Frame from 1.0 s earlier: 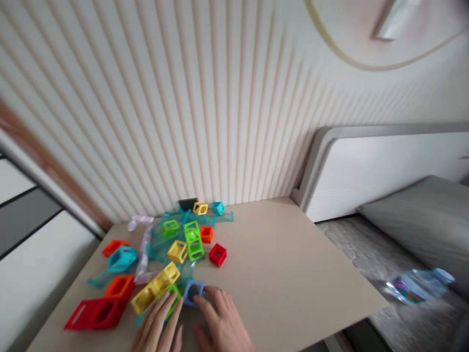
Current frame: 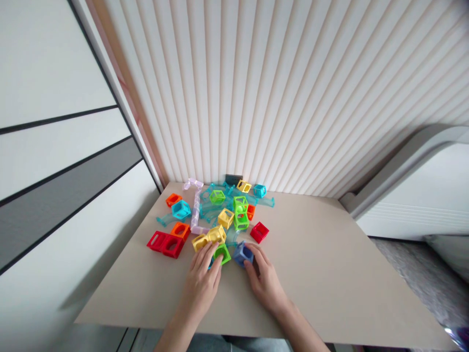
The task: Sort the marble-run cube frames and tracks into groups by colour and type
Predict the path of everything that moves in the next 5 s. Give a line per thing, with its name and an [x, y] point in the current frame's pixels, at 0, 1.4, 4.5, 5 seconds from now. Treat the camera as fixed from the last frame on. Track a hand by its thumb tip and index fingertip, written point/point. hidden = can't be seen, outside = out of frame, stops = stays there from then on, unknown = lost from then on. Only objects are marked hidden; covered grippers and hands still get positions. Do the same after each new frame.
yellow cube frame: [201, 242] [201, 242] [269, 228] [253, 203]
yellow cube frame: [217, 235] [217, 235] [285, 237] [275, 210]
blue cube frame: [243, 254] [250, 247] [258, 247] [258, 247]
right hand: [248, 261]/[244, 245] [252, 258]/[247, 246] [294, 235]/[286, 229] [292, 215]/[296, 191]

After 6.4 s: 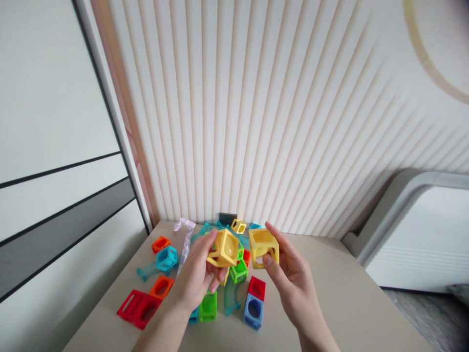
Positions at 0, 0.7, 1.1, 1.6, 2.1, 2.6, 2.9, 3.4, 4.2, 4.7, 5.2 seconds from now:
yellow cube frame: [225, 248] [221, 244] [219, 247] [222, 237] [224, 240] [222, 246] [228, 254] [234, 257] [255, 235] [261, 228] [260, 228]
yellow cube frame: [264, 247] [252, 251] [257, 253] [253, 256] [252, 257] [250, 260] [252, 272] [255, 267] [268, 258] [272, 252] [271, 252]
yellow cube frame: [224, 278] [224, 278] [224, 278] [224, 278] [224, 278] hidden hidden hidden [224, 267] [228, 265] [231, 261]
left hand: [219, 228]/[229, 247] [237, 249]/[226, 219] [217, 237]/[228, 230] [214, 226]/[227, 221] [215, 228]/[229, 223] [238, 250]/[217, 215] [248, 271]/[223, 215] [246, 280]/[225, 216] [230, 273]/[222, 258] [228, 271]/[226, 265] [225, 265]/[227, 264]
right hand: [265, 253]/[266, 226] [255, 254]/[257, 228] [263, 249]/[258, 234] [258, 253]/[253, 238] [255, 253]/[251, 239] [252, 256]/[246, 237] [246, 261]/[239, 239] [238, 270]/[235, 253] [257, 242]/[252, 235] [265, 235]/[258, 233] [263, 236]/[256, 234]

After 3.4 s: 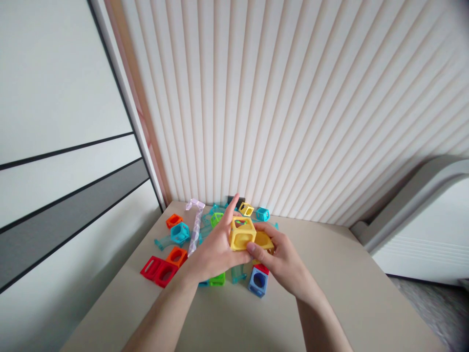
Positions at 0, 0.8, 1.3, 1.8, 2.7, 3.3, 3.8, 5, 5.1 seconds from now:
yellow cube frame: [243, 234] [264, 215] [270, 209] [269, 210] [275, 206] [273, 208] [268, 209] [254, 217] [254, 216]
yellow cube frame: [263, 243] [276, 236] [280, 232] [278, 232] [281, 228] [279, 233] [275, 233] [269, 237] [270, 237]
yellow cube frame: hidden [232, 244] [236, 243] [239, 239] [250, 228] [256, 231] [253, 228] [249, 239] [249, 238]
left hand: [254, 254]/[234, 196] [237, 249]/[231, 236] [235, 247]/[233, 242] [233, 242]/[235, 242] [236, 228]/[258, 217] [251, 233]/[255, 225] [247, 231]/[255, 218] [249, 231]/[250, 208] [248, 227]/[252, 208]
right hand: [247, 244]/[244, 231] [266, 221]/[261, 216] [274, 216]/[266, 214] [272, 216]/[265, 215] [279, 213]/[270, 212] [276, 215]/[267, 213] [270, 215]/[261, 215] [259, 222]/[254, 218] [261, 221]/[253, 218]

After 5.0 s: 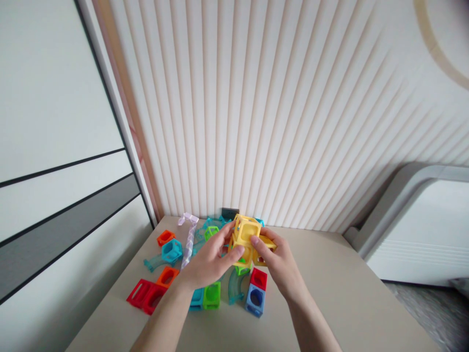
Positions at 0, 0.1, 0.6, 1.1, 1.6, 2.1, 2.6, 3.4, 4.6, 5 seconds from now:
yellow cube frame: [247, 230] [247, 229] [241, 226] [234, 223] [235, 224] [237, 224] [240, 223] [240, 229] [195, 208] [226, 219]
yellow cube frame: [262, 250] [263, 250] [257, 251] [253, 247] [253, 249] [256, 249] [260, 248] [255, 250] [216, 229] [241, 240]
yellow cube frame: [241, 254] [241, 253] [239, 251] [234, 248] [236, 250] [235, 249] [237, 247] [234, 249] [193, 231] [224, 238]
yellow cube frame: hidden hidden hidden hidden hidden hidden hidden hidden [246, 216] [260, 216]
left hand: [242, 245]/[243, 221] [241, 241]/[245, 220] [238, 231]/[241, 218] [229, 225]/[238, 220] [234, 228]/[235, 219] [239, 231]/[237, 217] [247, 241]/[239, 217] [247, 252]/[238, 218] [206, 218]/[202, 207] [234, 226]/[228, 215]
right hand: [251, 235]/[247, 231] [253, 233]/[246, 231] [246, 239]/[241, 226] [247, 238]/[244, 223] [246, 243]/[244, 221] [249, 240]/[246, 220] [253, 236]/[248, 220] [248, 238]/[239, 228] [244, 211]/[247, 217] [262, 212]/[261, 214]

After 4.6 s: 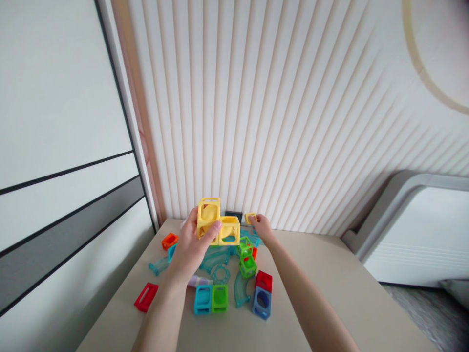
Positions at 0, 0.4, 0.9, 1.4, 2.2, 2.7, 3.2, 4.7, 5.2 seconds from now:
yellow cube frame: [209, 210] [236, 221] [248, 225] [242, 222] [244, 226] [242, 223] [246, 224] [339, 312] [370, 343]
yellow cube frame: [229, 231] [252, 242] [266, 248] [264, 246] [266, 250] [265, 248] [270, 248] outside outside
yellow cube frame: [207, 233] [235, 240] [246, 247] [242, 246] [243, 248] [242, 248] [247, 248] [352, 351] outside
yellow cube frame: [250, 219] [268, 219] [270, 227] [264, 222] [268, 227] [265, 223] [270, 224] [406, 332] outside
left hand: [222, 220]/[214, 210] [245, 228]/[237, 217] [257, 233]/[247, 220] [253, 229]/[243, 220] [258, 238]/[241, 220] [254, 230]/[244, 220] [246, 229]/[243, 220] [353, 336]/[301, 285] unknown
right hand: [248, 214]/[250, 220] [270, 215]/[268, 217] [267, 226]/[271, 220] [271, 232]/[267, 217] [270, 240]/[266, 220] [270, 238]/[265, 220] [273, 237]/[266, 221] outside/[376, 311] outside

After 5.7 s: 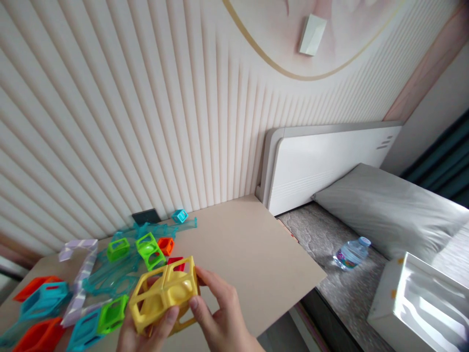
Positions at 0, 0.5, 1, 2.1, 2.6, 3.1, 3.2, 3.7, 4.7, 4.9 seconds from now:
yellow cube frame: [149, 296] [179, 277] [197, 263] [233, 197] [233, 193] [229, 197] stops
yellow cube frame: [183, 312] [205, 298] [214, 277] [241, 201] [240, 196] [235, 199] stops
yellow cube frame: [153, 324] [181, 311] [197, 289] [233, 203] [233, 198] [228, 202] stops
yellow cube frame: [180, 281] [204, 269] [210, 252] [239, 194] [238, 190] stops
left hand: [169, 299]/[152, 273] [171, 285]/[176, 267] [188, 270]/[194, 257] unknown
right hand: [192, 308]/[202, 272] [214, 278]/[208, 269] [203, 283]/[225, 244] [230, 202]/[246, 196] [229, 199]/[245, 193] [225, 211]/[240, 202] [221, 217]/[234, 208] [187, 245]/[189, 237] [181, 250]/[180, 253] [181, 249]/[180, 254]

